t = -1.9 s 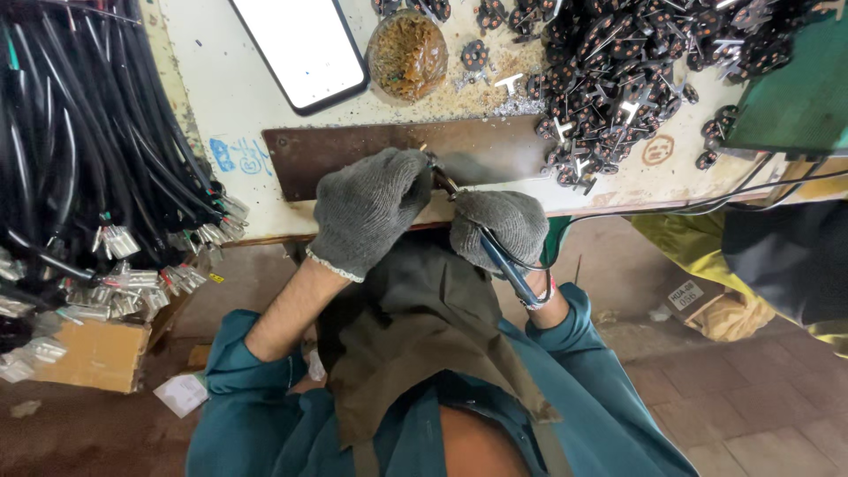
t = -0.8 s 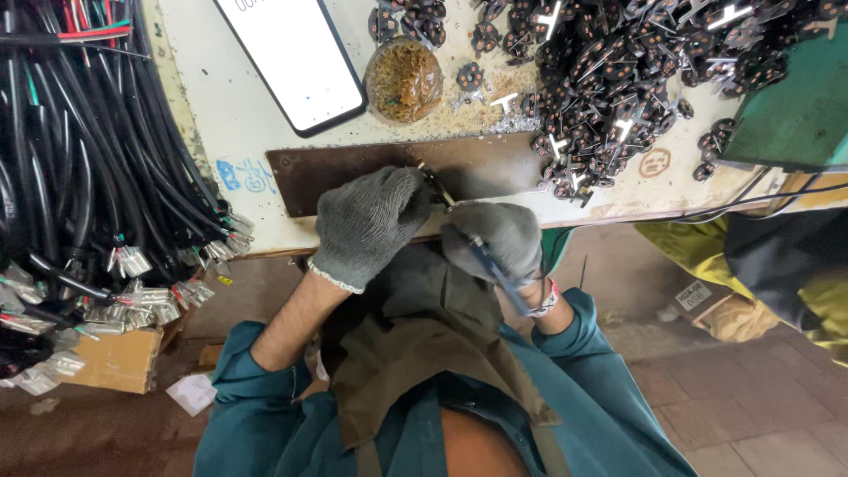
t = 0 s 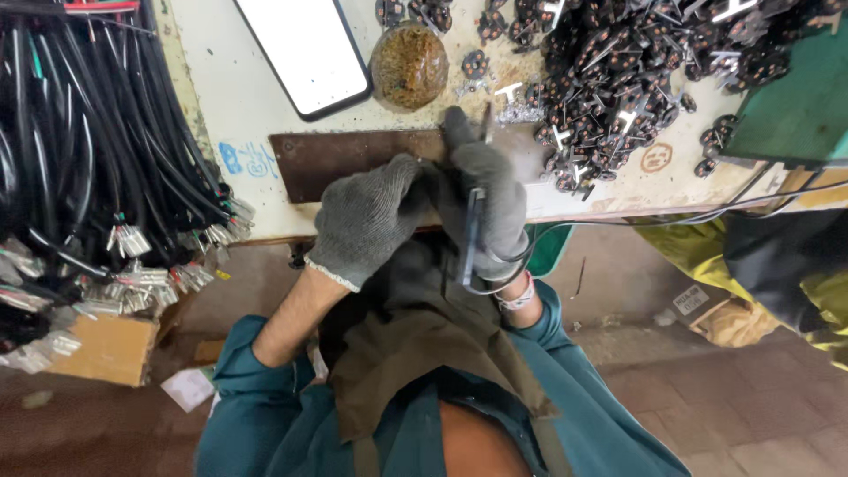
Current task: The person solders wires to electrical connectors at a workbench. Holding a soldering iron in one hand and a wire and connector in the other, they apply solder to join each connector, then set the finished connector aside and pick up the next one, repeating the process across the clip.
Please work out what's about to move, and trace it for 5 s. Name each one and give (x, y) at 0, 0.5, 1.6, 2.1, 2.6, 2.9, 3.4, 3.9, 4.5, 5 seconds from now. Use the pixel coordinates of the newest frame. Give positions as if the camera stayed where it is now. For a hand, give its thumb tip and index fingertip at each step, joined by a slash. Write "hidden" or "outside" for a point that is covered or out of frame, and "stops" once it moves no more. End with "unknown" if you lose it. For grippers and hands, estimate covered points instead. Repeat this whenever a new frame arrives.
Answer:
blue-handled soldering iron: (476, 205) (480, 257) (498, 218) (514, 224) (492, 229) (474, 214) (478, 217) (476, 214) (495, 247) (483, 248)
black cable with colored wires: hidden (428, 224) (418, 188) (327, 112) (400, 187) (423, 194) (425, 183) (426, 179) (420, 172) (316, 241)
round black connector: (426, 172) (427, 172) (430, 162) (321, 88) (402, 161) (430, 177) stops
left hand: (419, 201)/(416, 170) (427, 180)/(418, 173) (415, 200)/(412, 187) (361, 145)/(354, 136) (401, 207)/(395, 187) (411, 206)/(410, 192) (415, 186)/(416, 174) (418, 187)/(415, 175) (418, 179)/(415, 170) (426, 190)/(418, 177)
right hand: (440, 181)/(471, 167) (434, 230)/(431, 216) (452, 213)/(453, 187) (479, 193)/(510, 192) (451, 191)/(452, 181) (436, 194)/(463, 186) (443, 182)/(475, 174) (429, 202)/(458, 176) (452, 215)/(469, 198) (461, 222)/(459, 213)

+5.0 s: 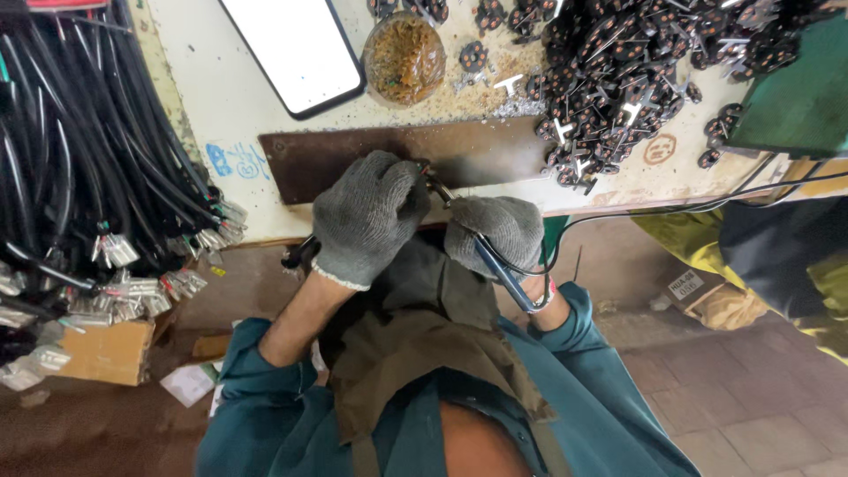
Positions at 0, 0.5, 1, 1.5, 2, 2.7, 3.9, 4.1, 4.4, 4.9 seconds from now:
blue-handled soldering iron: (482, 246) (483, 240) (491, 235) (479, 241) (525, 215) (526, 177) (492, 203) (528, 207) (525, 196) (515, 189)
black cable with colored wires: (307, 244) (308, 247) (310, 244) (311, 246) (310, 244) (284, 251) (368, 216) (454, 177) (313, 102) hidden
round black connector: (427, 170) (425, 165) (431, 171) (427, 168) (425, 168) (399, 168) (416, 179) (521, 167) hidden hidden
left hand: (422, 188)/(414, 174) (422, 182)/(415, 171) (423, 189)/(419, 173) (424, 186)/(416, 176) (418, 188)/(414, 176) (392, 181)/(385, 178) (369, 219)/(363, 196) (378, 204)/(385, 171) (326, 136)/(303, 92) (158, 138)/(116, 137)
right hand: (458, 220)/(457, 211) (455, 215)/(456, 205) (461, 208)/(461, 201) (455, 216)/(454, 208) (464, 209)/(477, 186) (470, 122)/(510, 102) (437, 178)/(458, 148) (484, 165)/(521, 160) (483, 165)/(518, 161) (473, 165)/(509, 154)

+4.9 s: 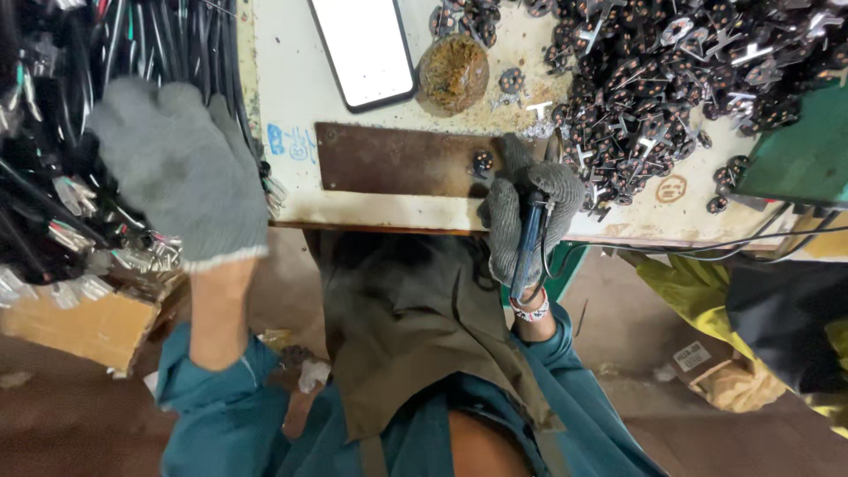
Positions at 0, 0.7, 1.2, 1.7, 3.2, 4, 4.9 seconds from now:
blue-handled soldering iron: (537, 215) (561, 249) (519, 246) (500, 261) (516, 249) (515, 233) (502, 261)
black cable with colored wires: hidden (443, 240) (424, 216) (427, 220) (441, 231) (310, 211) (322, 248)
round black connector: (482, 162) (482, 162) (482, 162) (482, 162) (482, 162) (474, 174) (455, 180)
left hand: (236, 118)/(204, 111) (418, 265)/(427, 252) (425, 228)/(424, 214) (417, 219)/(417, 206) (432, 243)/(431, 238) (447, 127)/(432, 133) (441, 196)/(439, 181)
right hand: (499, 189)/(534, 181) (517, 208)/(520, 196) (469, 230)/(469, 225) (441, 240)/(447, 231) (448, 243)/(466, 221) (470, 202)/(504, 188) (480, 243)/(486, 224)

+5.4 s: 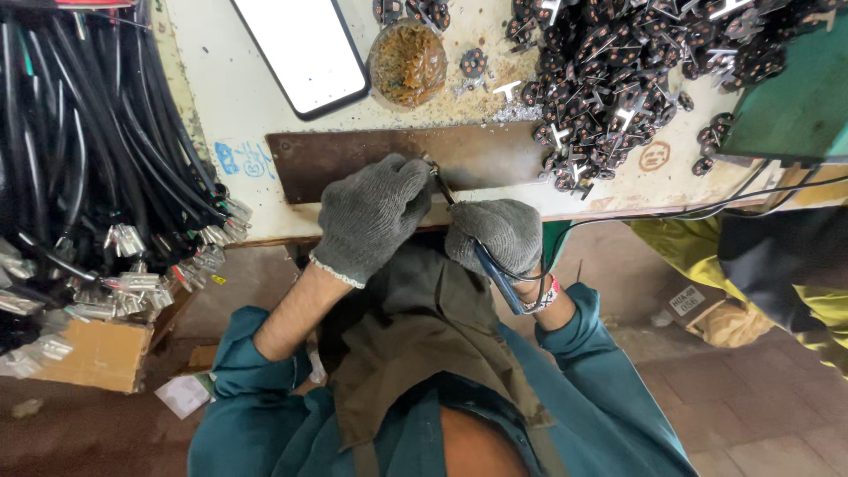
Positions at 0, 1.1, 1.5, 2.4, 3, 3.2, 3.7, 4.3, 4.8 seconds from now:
blue-handled soldering iron: (480, 249) (479, 248) (503, 239) (505, 235) (439, 254) (470, 261) (487, 223) (495, 229) (495, 211)
black cable with colored wires: hidden (300, 252) (298, 253) (295, 254) (383, 233) (417, 224) (416, 197) (411, 183) (414, 179)
round black connector: (432, 168) (434, 171) (435, 170) (415, 181) (414, 170) (411, 170) (422, 175) (407, 161) (414, 160)
left hand: (426, 188)/(421, 174) (426, 191)/(426, 166) (427, 192)/(427, 164) (409, 196)/(406, 178) (413, 180)/(397, 179) (410, 180)/(396, 180) (405, 215)/(409, 192) (410, 202)/(404, 191) (412, 203)/(412, 187)
right hand: (458, 225)/(456, 217) (448, 227)/(453, 213) (480, 209)/(473, 208) (471, 202)/(468, 203) (428, 228)/(429, 213) (429, 231)/(433, 223) (428, 209)/(438, 194) (437, 211)/(450, 203) (447, 193)/(440, 175)

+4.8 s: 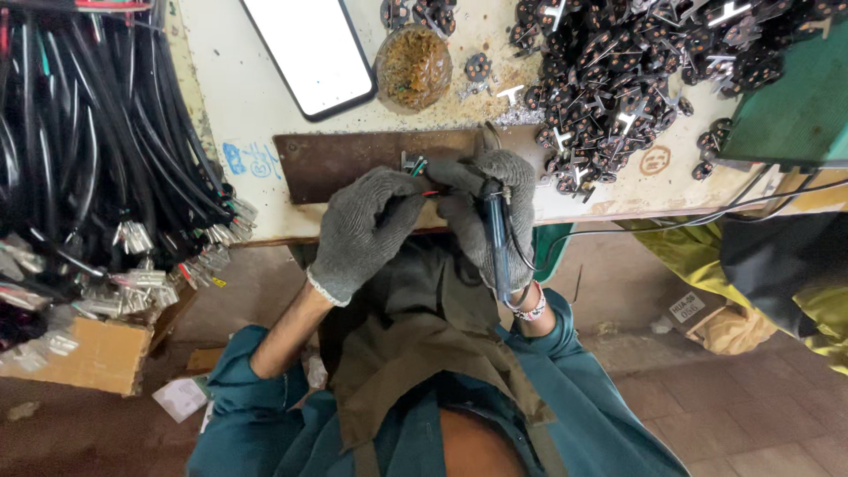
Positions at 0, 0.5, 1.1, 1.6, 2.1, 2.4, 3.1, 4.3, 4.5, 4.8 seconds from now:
blue-handled soldering iron: (496, 215) (521, 221) (468, 226) (478, 226) (476, 219) (480, 217) (474, 263) (490, 248) (489, 251) (525, 220)
black cable with colored wires: (416, 183) (340, 83) (419, 216) (422, 187) (424, 185) (425, 184) (315, 255) stops
round black connector: (416, 164) (328, 57) (414, 187) (424, 181) (429, 183) (432, 185) stops
left hand: (414, 206)/(414, 191) (378, 106)/(367, 109) (414, 220)/(410, 210) (415, 193)/(410, 181) (419, 197)/(413, 181) (420, 198)/(414, 182) (424, 198)/(423, 181) stops
right hand: (449, 197)/(442, 179) (472, 189)/(491, 180) (427, 217)/(449, 196) (431, 203)/(458, 187) (426, 207)/(459, 182) (432, 217)/(462, 179) (450, 257)/(448, 233) (457, 224)/(462, 215) (457, 221)/(464, 211) (467, 208)/(482, 194)

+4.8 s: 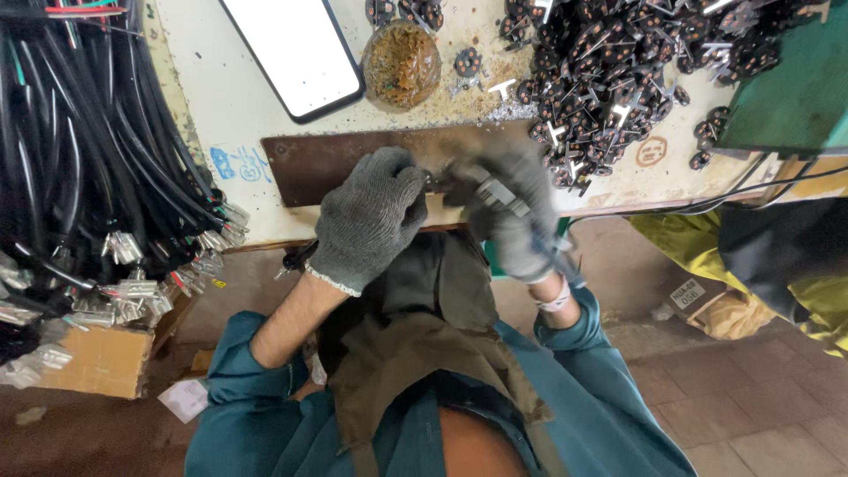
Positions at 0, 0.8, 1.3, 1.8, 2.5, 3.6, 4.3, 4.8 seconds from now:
blue-handled soldering iron: (519, 215) (501, 222) (488, 201) (506, 212) (463, 211) (512, 200) (479, 242) (492, 226)
black cable with colored wires: (302, 256) (280, 264) (279, 261) (282, 259) (301, 257) hidden hidden hidden
round black connector: (429, 180) (395, 178) (392, 174) (398, 179) hidden hidden hidden hidden
round black connector: hidden (456, 161) (455, 157) (438, 158) stops
left hand: (419, 200)/(416, 183) (393, 193)/(384, 184) (382, 189)/(373, 189) (389, 191)/(381, 185) (418, 224)/(408, 196) (118, 172)/(82, 148) (402, 244)/(394, 243) (407, 235)/(404, 216)
right hand: (461, 204)/(475, 189) (470, 172)/(492, 183) (450, 174)/(480, 156) (463, 207)/(478, 171) (436, 197)/(450, 184) (474, 171)/(501, 164) (447, 214)/(440, 205) (427, 229)/(432, 207)

